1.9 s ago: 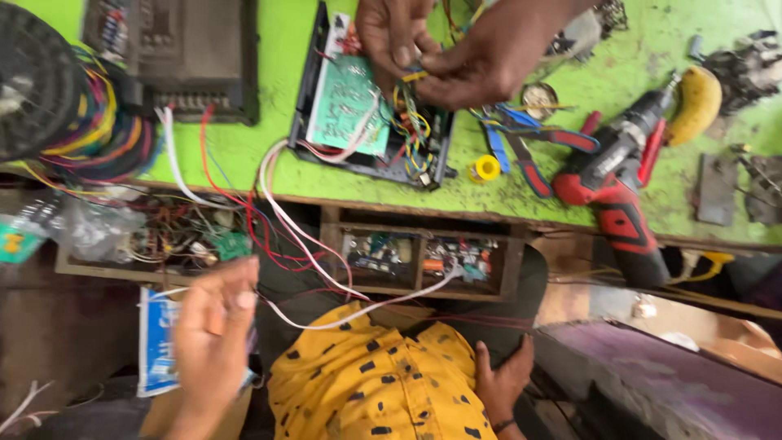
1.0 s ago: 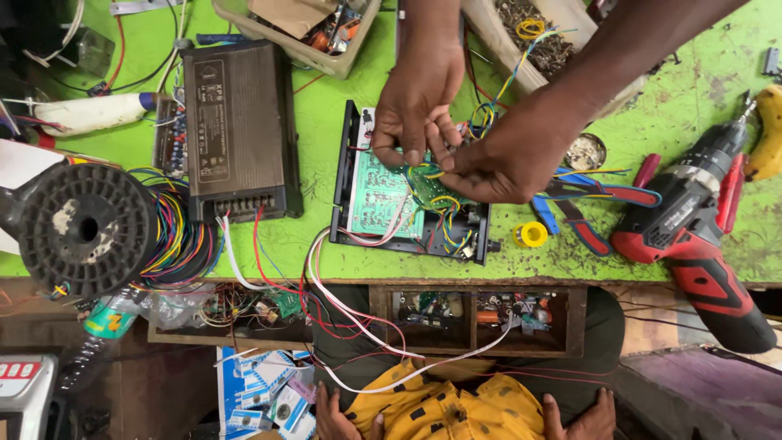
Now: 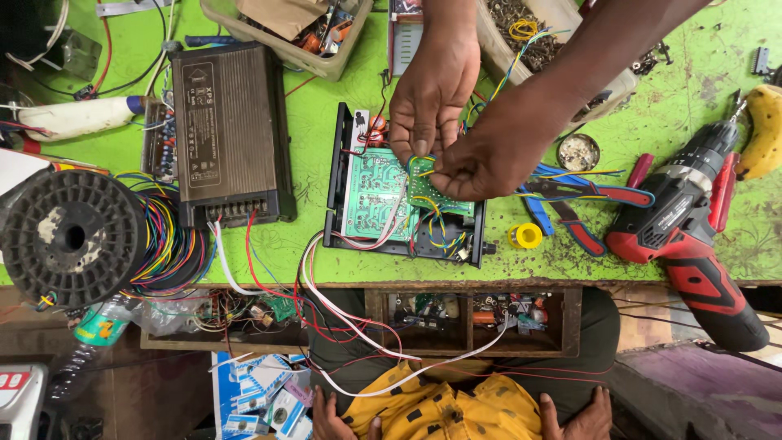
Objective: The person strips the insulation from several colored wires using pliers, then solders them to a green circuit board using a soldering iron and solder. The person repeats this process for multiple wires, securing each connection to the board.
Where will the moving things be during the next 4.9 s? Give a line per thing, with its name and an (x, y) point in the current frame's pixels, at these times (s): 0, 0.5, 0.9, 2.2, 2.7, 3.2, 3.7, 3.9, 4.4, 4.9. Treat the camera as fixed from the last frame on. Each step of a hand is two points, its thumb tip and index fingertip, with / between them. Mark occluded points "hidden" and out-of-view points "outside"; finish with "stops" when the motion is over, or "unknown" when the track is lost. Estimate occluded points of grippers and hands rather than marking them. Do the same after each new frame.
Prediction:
short thin wire piece: hidden hidden hidden hidden hidden hidden (494, 176) (480, 217) (503, 209) (510, 191)
left hand: (382, 404)/(327, 381) (379, 406)/(327, 385) (379, 409)/(327, 387) (381, 406)/(328, 383) (377, 410)/(326, 388) (378, 410)/(327, 381) (383, 403)/(336, 371) (369, 429)/(355, 383) (495, 209)/(509, 196) (504, 199)/(504, 187)
right hand: (540, 384)/(609, 372) (540, 386)/(609, 374) (541, 391)/(610, 379) (542, 388)/(611, 377) (540, 392)/(605, 383) (571, 237)/(535, 226) (519, 176)/(507, 188) (489, 232)/(475, 242) (505, 218)/(497, 237) (516, 198)/(518, 183)

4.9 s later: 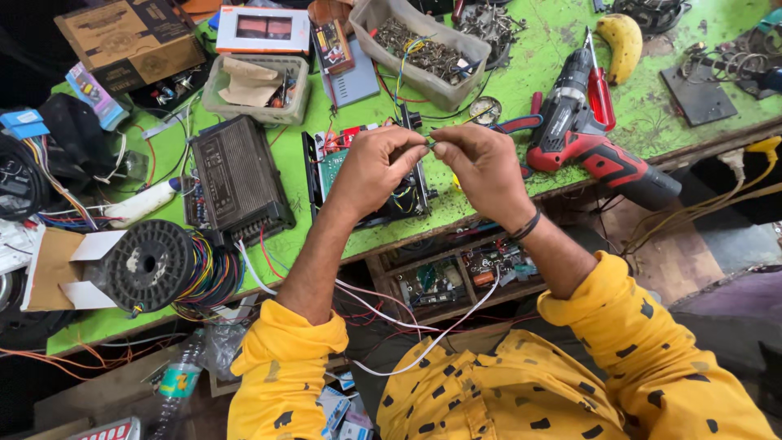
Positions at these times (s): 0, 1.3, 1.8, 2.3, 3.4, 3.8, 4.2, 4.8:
small green circuit board: hidden (380, 167) (417, 154) (419, 146) (389, 213) (392, 213) (396, 218) (387, 220)
short thin wire piece: (430, 144) (316, 106) (388, 133) (363, 125) (382, 210) (397, 205) (405, 206) (411, 209)
left hand: (425, 150)/(424, 143) (321, 101)/(332, 103) (383, 133)/(392, 133) (366, 132)/(380, 129) (373, 214)/(373, 208) (387, 210)/(387, 203) (399, 211)/(398, 203) (403, 212)/(401, 204)
right hand: (437, 148)/(436, 138) (399, 190)/(374, 148) (434, 169)/(422, 172) (411, 151)/(417, 102) (414, 194)/(408, 184) (403, 218)/(402, 193) (410, 212)/(412, 205) (417, 214)/(417, 212)

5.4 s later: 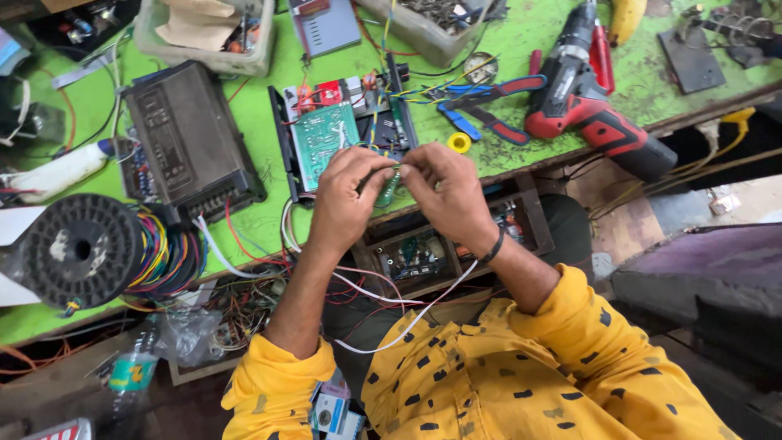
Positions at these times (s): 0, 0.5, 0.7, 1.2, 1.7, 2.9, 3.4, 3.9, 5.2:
short thin wire piece: (398, 165) (382, 110) (392, 112) (435, 102) (445, 112) (443, 114) (425, 95) (419, 97) (411, 97)
red and black handled pliers: (491, 104) (479, 105) (473, 102) (583, 127) (484, 153) (466, 145) (468, 142) (468, 135) (465, 137)
left hand: (391, 171)/(389, 162) (378, 121)/(382, 118) (385, 122)/(390, 117) (427, 114)/(428, 111) (443, 117)/(437, 118) (443, 122)/(434, 123) (419, 99)/(414, 92) (408, 94)/(408, 94) (408, 96)/(409, 102)
right hand: (405, 170)/(408, 165) (487, 129)/(498, 96) (492, 124)/(490, 79) (557, 154)/(553, 146) (471, 171)/(480, 140) (464, 165)/(468, 152) (463, 163)/(467, 137) (459, 156)/(468, 124) (445, 144)/(443, 129)

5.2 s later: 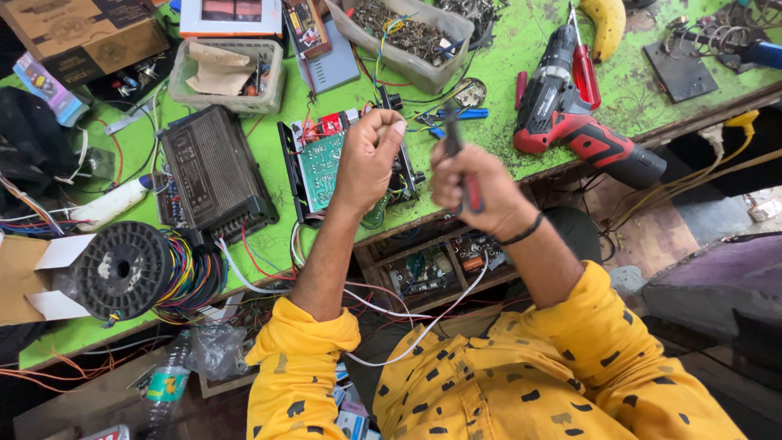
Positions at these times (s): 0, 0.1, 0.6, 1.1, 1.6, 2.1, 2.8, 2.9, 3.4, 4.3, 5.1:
short thin wire piece: (407, 123) (402, 120) (406, 123) (406, 124) (405, 123) (371, 128) (363, 109) (367, 119) (401, 129) (411, 133) (412, 139)
red and black handled pliers: (459, 156) (470, 130) (436, 151) (432, 154) (435, 164) (525, 69) (469, 70) (469, 68) (505, 70) stops
small round flux tin: (469, 93) (469, 93) (469, 93) (469, 93) (469, 93) (469, 93) (469, 93) (469, 93) (565, 33) (427, 143) (439, 137)
left hand: (404, 123)/(406, 128) (397, 121)/(399, 122) (401, 126)/(407, 133) (403, 129)/(409, 138) (397, 126)/(399, 133) (364, 139)/(369, 136) (360, 118)/(367, 116) (366, 132)/(371, 129) (397, 138)/(396, 136) (411, 138)/(407, 142) (408, 144)/(406, 149)
right hand: (442, 164)/(440, 151) (449, 157)/(447, 138) (435, 172)/(438, 137) (432, 173)/(437, 150) (431, 181)/(424, 171) (514, 88)/(533, 51) (441, 101)/(456, 65) (443, 94)/(461, 61) (530, 61)/(542, 10) (416, 170)/(434, 106) (426, 164)/(447, 103)

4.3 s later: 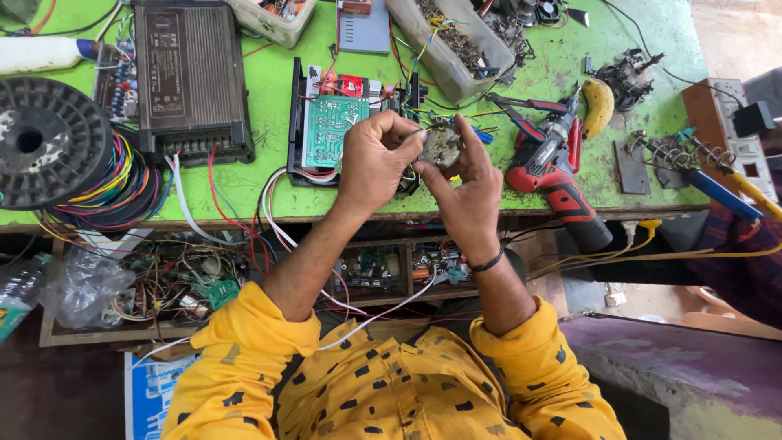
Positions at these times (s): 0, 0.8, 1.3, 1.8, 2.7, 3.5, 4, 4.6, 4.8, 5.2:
short thin wire piece: (426, 131) (424, 136) (425, 135) (425, 134) (429, 136) (427, 129) (411, 136) (370, 140) (368, 172) (360, 169)
small round flux tin: (441, 145) (452, 145) (439, 154) (441, 154) (470, 131) (445, 140) (487, 156) (483, 164) stops
left hand: (425, 135)/(418, 137) (419, 140)/(414, 143) (419, 136)/(411, 147) (418, 135)/(411, 145) (418, 134)/(415, 136) (423, 133)/(415, 140) (405, 132)/(404, 136) (363, 145)/(365, 141) (364, 173)/(362, 166) (355, 167)/(354, 160)
right hand: (418, 166)/(458, 115) (428, 165)/(468, 117) (414, 176)/(453, 124) (414, 175)/(456, 124) (449, 151)/(485, 100) (427, 165)/(452, 115) (465, 160)/(503, 140) (364, 220)/(393, 175) (379, 200)/(402, 160) (371, 218)/(378, 177)

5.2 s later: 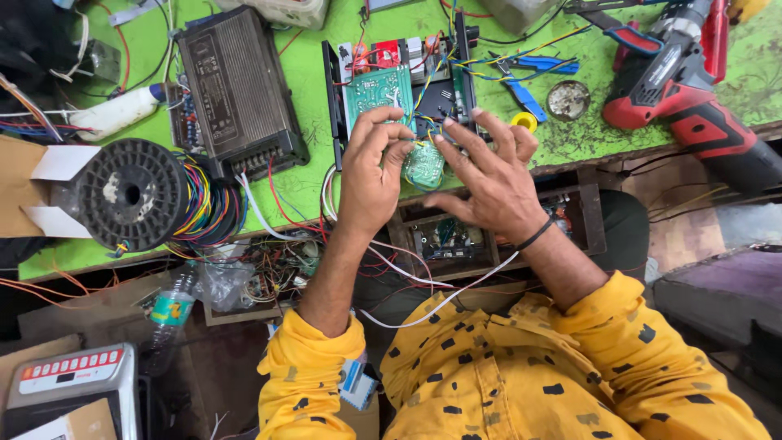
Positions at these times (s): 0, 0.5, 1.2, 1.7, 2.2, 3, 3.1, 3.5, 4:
short thin wire piece: (415, 142) (428, 145) (429, 155) (423, 157) (433, 154) (447, 144) stops
blue soldering iron: hidden hidden hidden hidden outside (564, 129) (564, 130) (563, 127) (753, 190)
left hand: (410, 141)/(407, 133) (421, 148)/(418, 138) (421, 161)/(422, 150) (419, 158)/(417, 147) (425, 159)/(422, 148) (443, 150)/(437, 138) stops
right hand: (440, 188)/(439, 144) (435, 178)/(434, 129) (521, 208)/(533, 180) outside outside (522, 142)/(527, 121) (521, 146)/(528, 124) (532, 150)/(524, 123) (737, 186)/outside

